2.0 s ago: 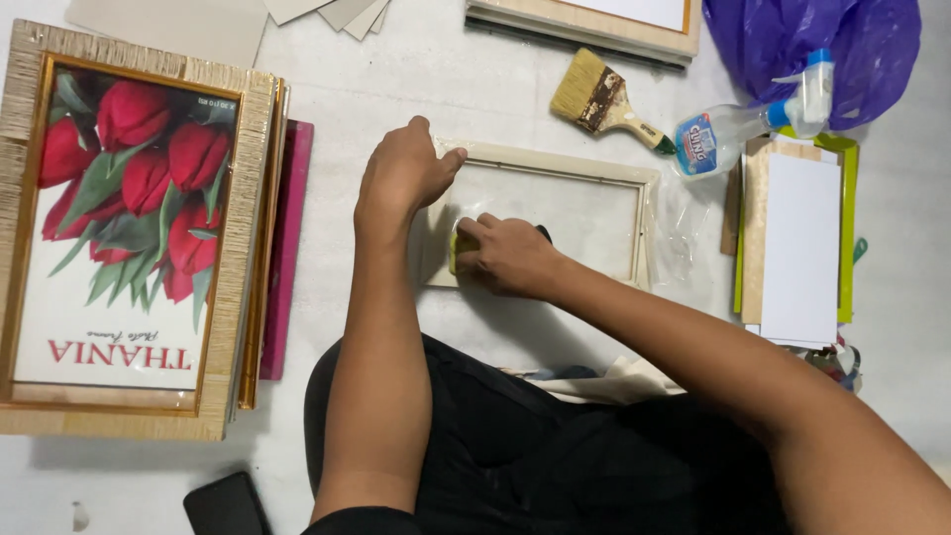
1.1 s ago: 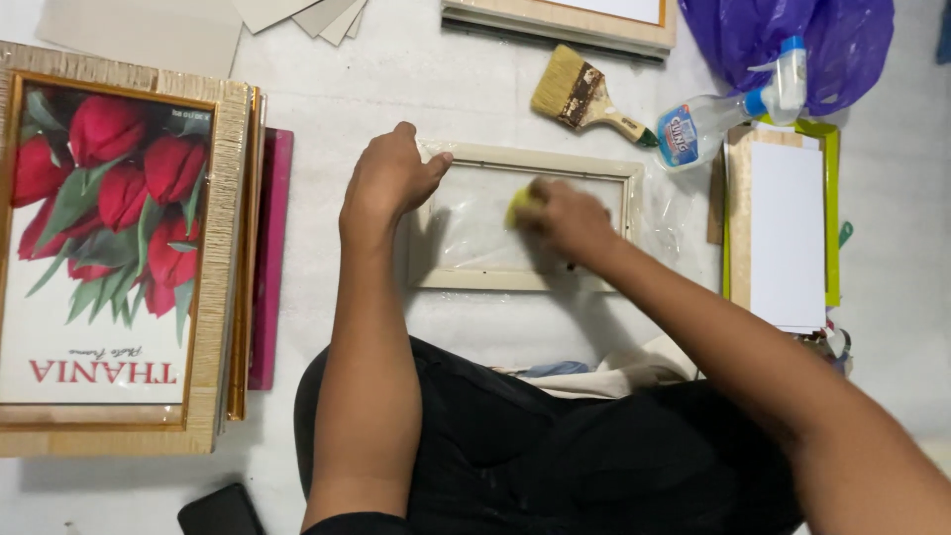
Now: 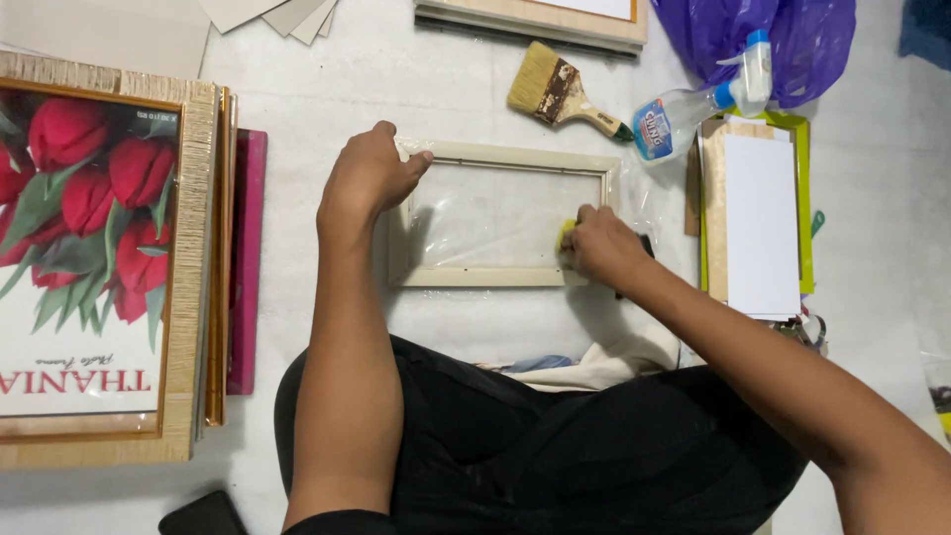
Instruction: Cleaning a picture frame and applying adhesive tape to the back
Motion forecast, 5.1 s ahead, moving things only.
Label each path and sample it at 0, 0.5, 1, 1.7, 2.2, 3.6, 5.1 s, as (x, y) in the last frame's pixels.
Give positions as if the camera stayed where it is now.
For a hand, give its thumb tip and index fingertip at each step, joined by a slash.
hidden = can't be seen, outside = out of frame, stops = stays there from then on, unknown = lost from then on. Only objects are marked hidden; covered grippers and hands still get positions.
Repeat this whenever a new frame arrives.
yellow and black cleaning cloth: (576, 239) (583, 264) (542, 217) (455, 214) (455, 236) (453, 256) (596, 286)
right hand: (569, 250)/(573, 250) (566, 227)/(569, 230) (538, 228)/(540, 197) (456, 207)/(458, 182) (446, 240)/(444, 237) (441, 257)/(435, 252) (583, 271)/(588, 265)

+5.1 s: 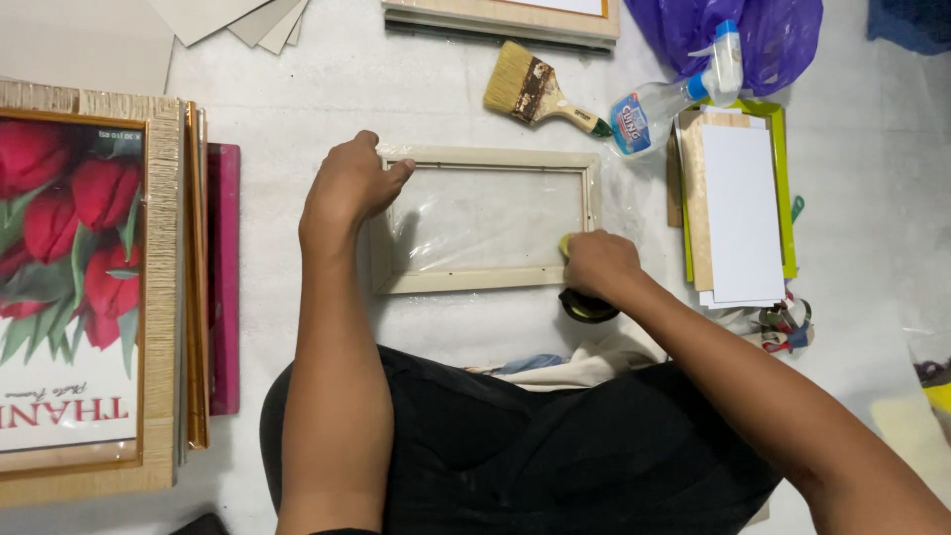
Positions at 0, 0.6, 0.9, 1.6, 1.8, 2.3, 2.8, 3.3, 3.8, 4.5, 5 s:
yellow and black cleaning cloth: (582, 282) (560, 218) (567, 220) (461, 233) (433, 256) (410, 227) (509, 217) (549, 259) (541, 270) (496, 247) (487, 230)
left hand: (406, 169)/(370, 151) (403, 168)/(369, 150) (403, 166)/(369, 148) (398, 165)/(359, 142) (396, 158)/(337, 117) (393, 156)/(328, 111) (391, 157)/(342, 127) (391, 165)/(349, 140) (390, 161)/(352, 137) (524, 259)/(485, 188) (487, 258)/(491, 229)
right hand: (569, 268)/(574, 262) (561, 194)/(570, 188) (563, 197)/(569, 178) (450, 208)/(461, 183) (422, 218)/(435, 211) (422, 229)/(422, 227) (505, 222)/(492, 205) (539, 244)/(533, 224) (529, 253)/(524, 235) (518, 221)/(498, 209) (636, 185)/(629, 164)

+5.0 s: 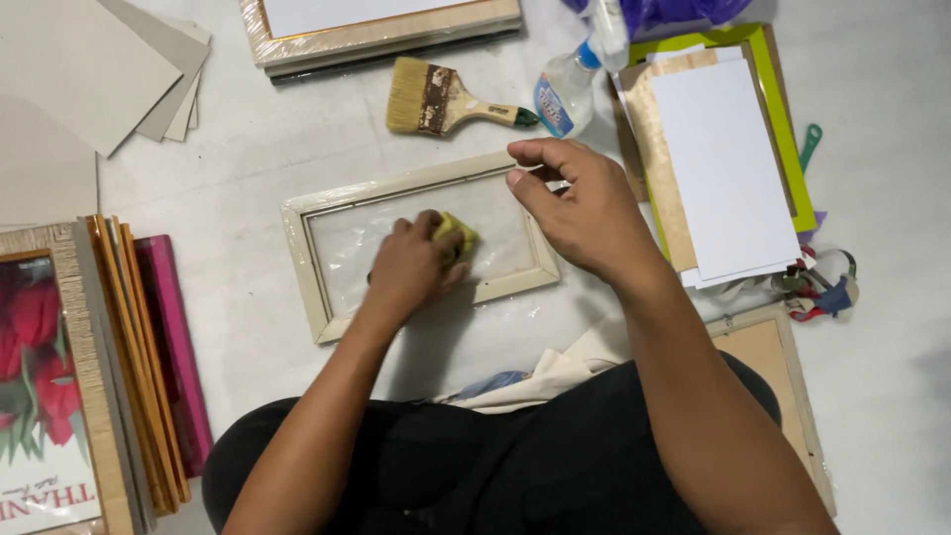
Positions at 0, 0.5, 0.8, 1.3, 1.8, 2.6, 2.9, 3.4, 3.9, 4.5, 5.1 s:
yellow and black cleaning cloth: (450, 241) (458, 188) (471, 235) (414, 223) (444, 244) (414, 241) (407, 256) (378, 227) (361, 247) (331, 269) (300, 212)
left hand: (454, 269)/(456, 238) (476, 195)/(477, 183) (488, 243)/(481, 237) (468, 184)/(460, 169) (465, 249)/(454, 246) (424, 246)/(422, 241) (419, 256)/(415, 254) (394, 220)/(386, 221) (374, 233)/(373, 237) (344, 258)/(346, 259) (304, 206)/(308, 205)
right hand: (514, 180)/(511, 155) (567, 145)/(566, 114) (571, 141)/(571, 112) (558, 150)/(559, 120) (508, 183)/(503, 159) (498, 195)/(493, 166) (495, 201)/(489, 170) (492, 203)/(486, 172) (482, 209)/(476, 175) (480, 216)/(471, 181) (469, 212)/(462, 179)

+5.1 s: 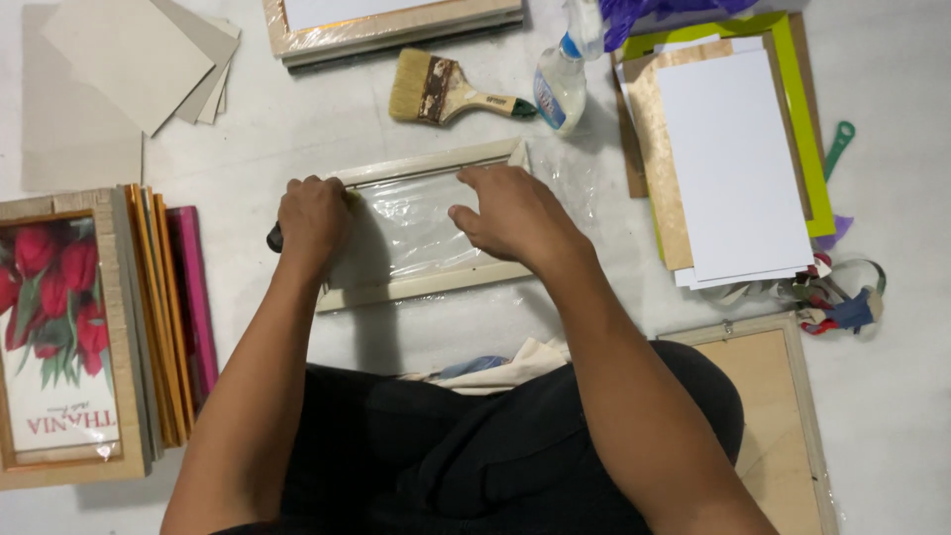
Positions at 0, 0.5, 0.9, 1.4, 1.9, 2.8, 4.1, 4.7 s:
yellow and black cleaning cloth: (334, 208) (341, 279) (329, 215) (347, 282) (356, 197) (402, 192) (419, 228) (414, 219)
left hand: (336, 202)/(342, 202) (340, 277)/(346, 275) (330, 209)/(335, 209) (349, 274)/(354, 271) (363, 195)/(358, 194) (405, 188)/(406, 188) (451, 216)/(447, 213) (470, 195)/(463, 194)
right hand: (460, 212)/(463, 179) (460, 220)/(464, 185) (458, 216)/(459, 182) (460, 212)/(462, 178) (461, 207)/(461, 175) (468, 196)/(470, 167) (478, 187)/(482, 157) (478, 188)/(476, 167)

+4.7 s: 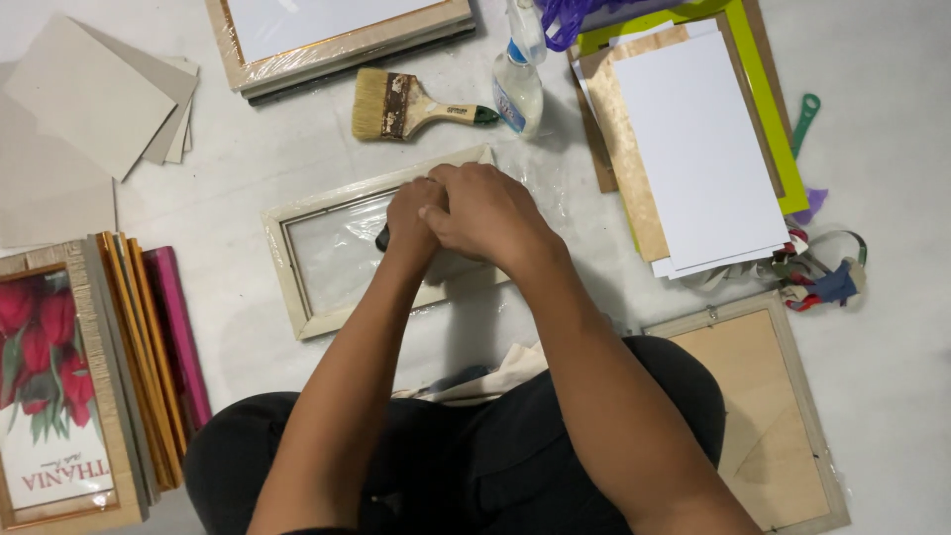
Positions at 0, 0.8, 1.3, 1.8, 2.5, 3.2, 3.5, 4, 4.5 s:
yellow and black cleaning cloth: (388, 236) (407, 266) (405, 235) (407, 263) (385, 256) (375, 220) (373, 247) (377, 256) (359, 241)
left hand: (440, 208)/(434, 207) (475, 242)/(461, 232) (469, 212)/(455, 196) (420, 258)/(416, 253) (398, 247)/(394, 248) (382, 208)/(382, 209) (387, 241)/(383, 240) (378, 247)/(385, 246) (367, 233)/(369, 236)
right hand: (433, 205)/(433, 183) (439, 210)/(440, 178) (443, 198)/(442, 166) (441, 212)/(443, 178) (432, 218)/(438, 186) (428, 221)/(432, 190) (427, 224)/(431, 191) (423, 221)/(429, 187) (421, 215)/(423, 184)

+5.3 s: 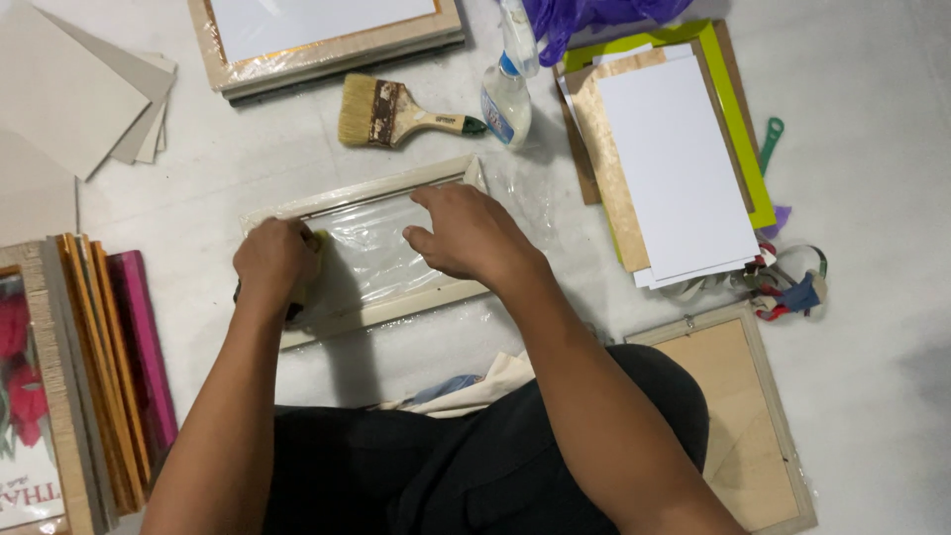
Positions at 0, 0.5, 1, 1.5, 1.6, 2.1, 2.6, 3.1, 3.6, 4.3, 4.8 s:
yellow and black cleaning cloth: (302, 256) (299, 321) (293, 250) (298, 319) (303, 320) (286, 261) (310, 289) (313, 264) (319, 247) (343, 279) (350, 235)
left hand: (304, 247)/(310, 242) (303, 319)/(313, 310) (297, 242)/(296, 238) (307, 310)/(312, 302) (309, 322)/(315, 310) (297, 240)/(299, 242) (320, 279)/(319, 277) (318, 253)/(324, 255) (322, 236)/(326, 235) (354, 268)/(349, 270) (365, 225)/(355, 225)

